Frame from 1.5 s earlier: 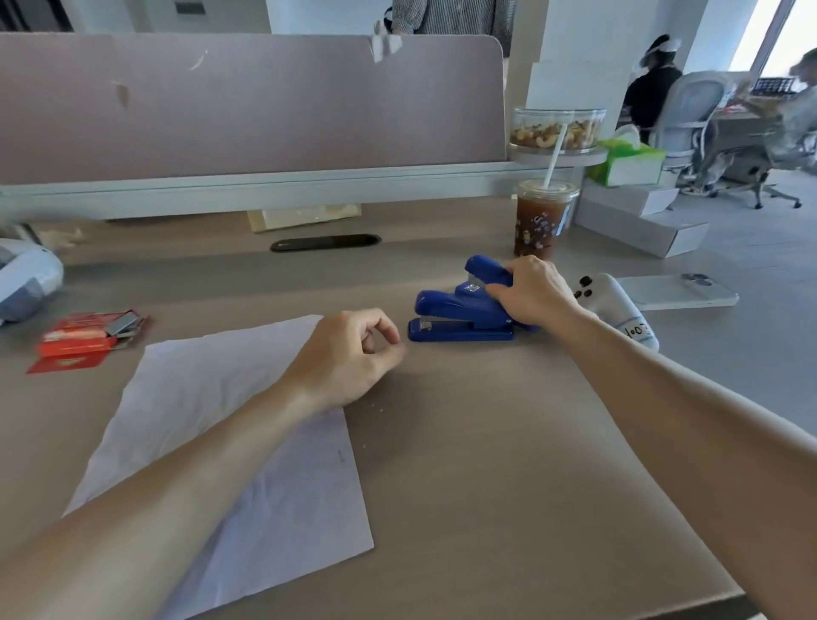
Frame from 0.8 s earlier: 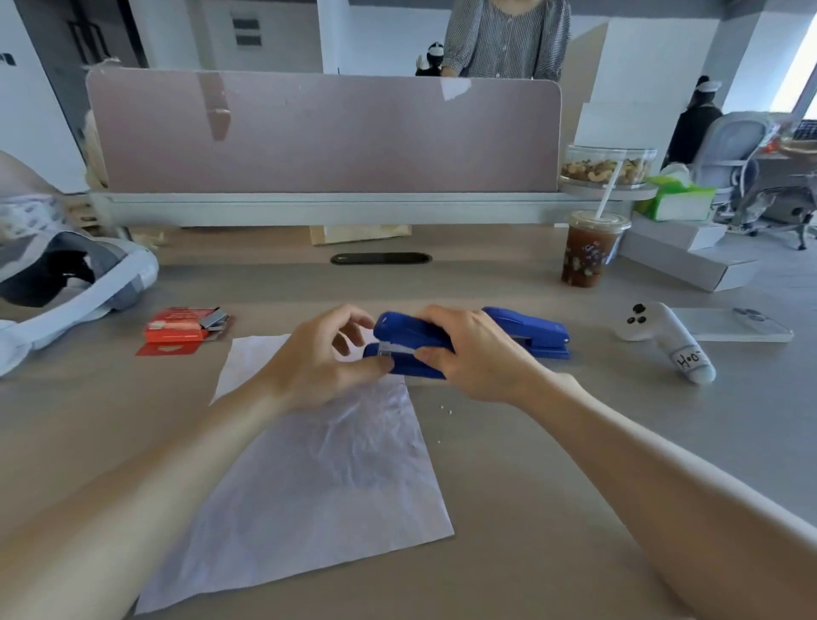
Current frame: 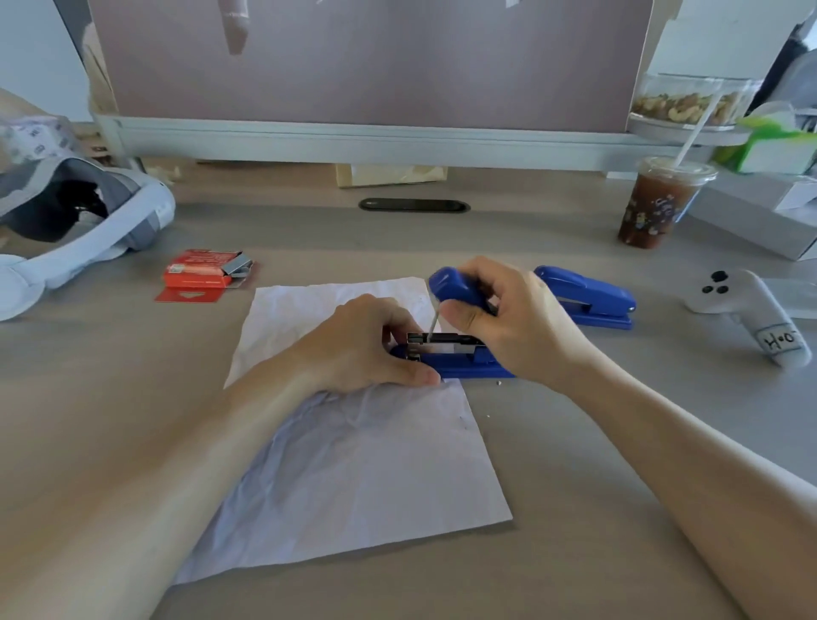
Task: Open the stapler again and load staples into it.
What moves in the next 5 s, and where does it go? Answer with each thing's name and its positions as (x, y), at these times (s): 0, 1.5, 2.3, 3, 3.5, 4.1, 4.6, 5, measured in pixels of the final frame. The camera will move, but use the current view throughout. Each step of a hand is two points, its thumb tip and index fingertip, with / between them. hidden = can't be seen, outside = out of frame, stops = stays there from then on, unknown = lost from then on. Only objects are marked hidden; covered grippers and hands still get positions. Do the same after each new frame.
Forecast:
blue stapler: (462, 352) (452, 362) (452, 362) (452, 362) (452, 362) (453, 364) (449, 367) (440, 365)
strip of metal staples: hidden hidden (231, 262) (256, 246) (395, 294) (436, 335) (428, 341) (427, 346)
left hand: (439, 372)/(420, 352) (396, 336)/(390, 325) (215, 273)/(227, 257) (217, 271)/(224, 259) (340, 272)/(343, 271) (418, 357)/(421, 332) (419, 364)/(417, 341) (419, 367)/(417, 343)
right hand: (441, 305)/(446, 299) (422, 298)/(422, 306) (222, 280)/(227, 264) (261, 248)/(257, 252) (405, 304)/(392, 287) (454, 335)/(446, 329) (443, 343)/(435, 344) (433, 357)/(410, 340)

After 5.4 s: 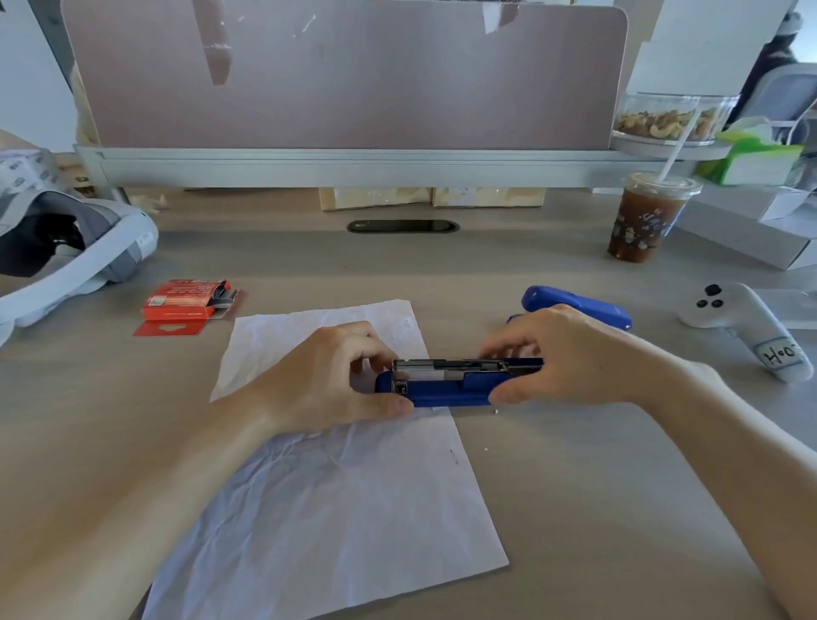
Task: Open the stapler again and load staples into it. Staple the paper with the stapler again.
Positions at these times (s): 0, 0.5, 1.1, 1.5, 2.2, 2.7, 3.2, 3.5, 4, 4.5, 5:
blue stapler: (449, 385) (458, 384) (451, 377) (441, 374) (436, 378) (468, 355) (502, 346) (490, 348) (485, 350) (482, 347) (474, 341)
wrinkled white paper: (334, 454) (334, 454) (334, 454) (334, 454) (334, 454) (334, 454) (334, 454) (329, 454) (325, 451) (312, 484) (310, 512)
left hand: (415, 404)/(405, 381) (417, 404)/(406, 383) (415, 402)/(399, 382) (405, 403)/(386, 379) (396, 407)/(391, 376) (392, 407)/(395, 351) (382, 354)/(399, 315) (402, 340)/(423, 325) (396, 341)/(379, 315) (409, 316)/(405, 329) (422, 336)/(425, 336)
right hand: (489, 391)/(474, 367) (582, 390)/(575, 372) (451, 320)/(439, 293) (426, 342)/(401, 331) (407, 354)/(392, 359) (445, 351)/(432, 339) (489, 338)/(474, 319) (480, 341)/(466, 325) (476, 341)/(460, 323) (466, 340)/(452, 325) (452, 333)/(438, 323)

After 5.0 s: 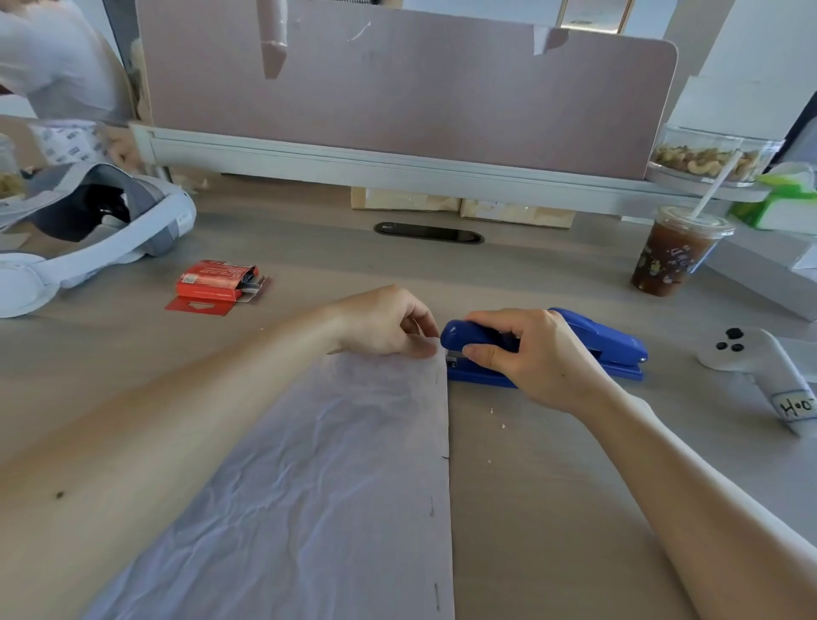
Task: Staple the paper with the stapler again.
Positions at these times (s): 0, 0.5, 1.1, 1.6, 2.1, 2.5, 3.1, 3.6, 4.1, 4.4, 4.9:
blue stapler: (488, 354) (486, 355) (490, 360) (487, 362) (482, 369) (479, 370) (471, 368) (492, 347) (486, 328) (482, 314) (482, 314)
wrinkled white paper: (313, 499) (301, 500) (310, 499) (315, 499) (317, 497) (318, 494) (325, 493) (322, 476) (371, 441) (390, 454) (430, 462)
left hand: (439, 343)/(441, 343) (438, 345)/(434, 324) (399, 349)/(389, 351) (402, 346)/(393, 349) (403, 345)/(394, 350) (403, 346)/(394, 352) (403, 347)/(393, 353) (390, 336)/(375, 347) (409, 301)/(397, 319) (451, 332)/(451, 315) (440, 330)/(439, 339)
right hand: (469, 344)/(457, 333) (466, 335)/(455, 335) (463, 313)/(470, 333) (458, 325)/(459, 339) (456, 320)/(454, 340) (461, 330)/(458, 346) (456, 322)/(456, 352) (499, 295)/(506, 328) (459, 323)/(445, 333) (451, 339)/(436, 350) (469, 337)/(465, 331)

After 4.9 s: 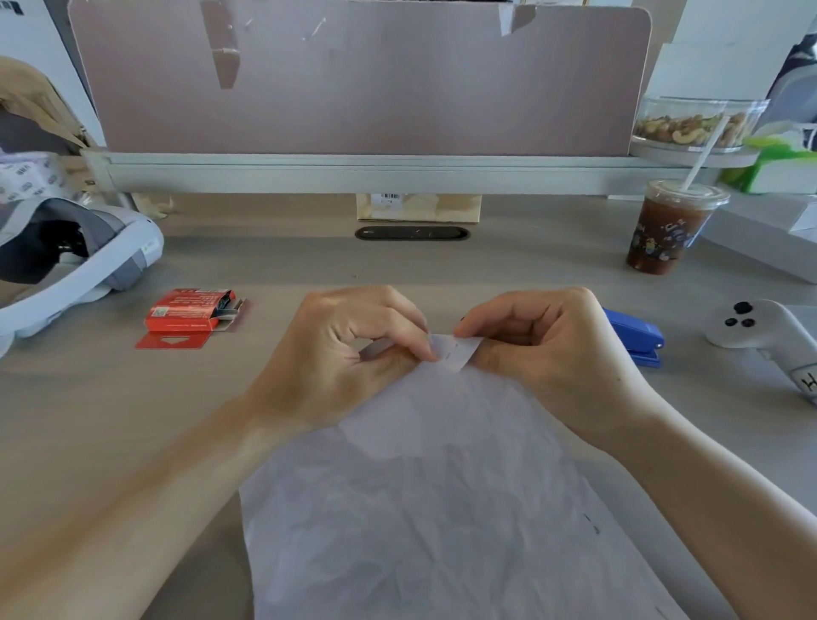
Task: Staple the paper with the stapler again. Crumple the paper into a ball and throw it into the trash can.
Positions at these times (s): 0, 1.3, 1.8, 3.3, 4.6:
wrinkled white paper: (434, 505) (437, 500) (489, 457) (448, 362) (786, 394)
left hand: (432, 345)/(431, 355) (440, 338)/(437, 344) (362, 262)/(403, 315) (434, 295)/(444, 316) (745, 416)/outside
right hand: (464, 354)/(459, 345) (454, 340)/(460, 336) (505, 301)/(513, 331) (532, 321)/(499, 328) (765, 364)/(704, 342)

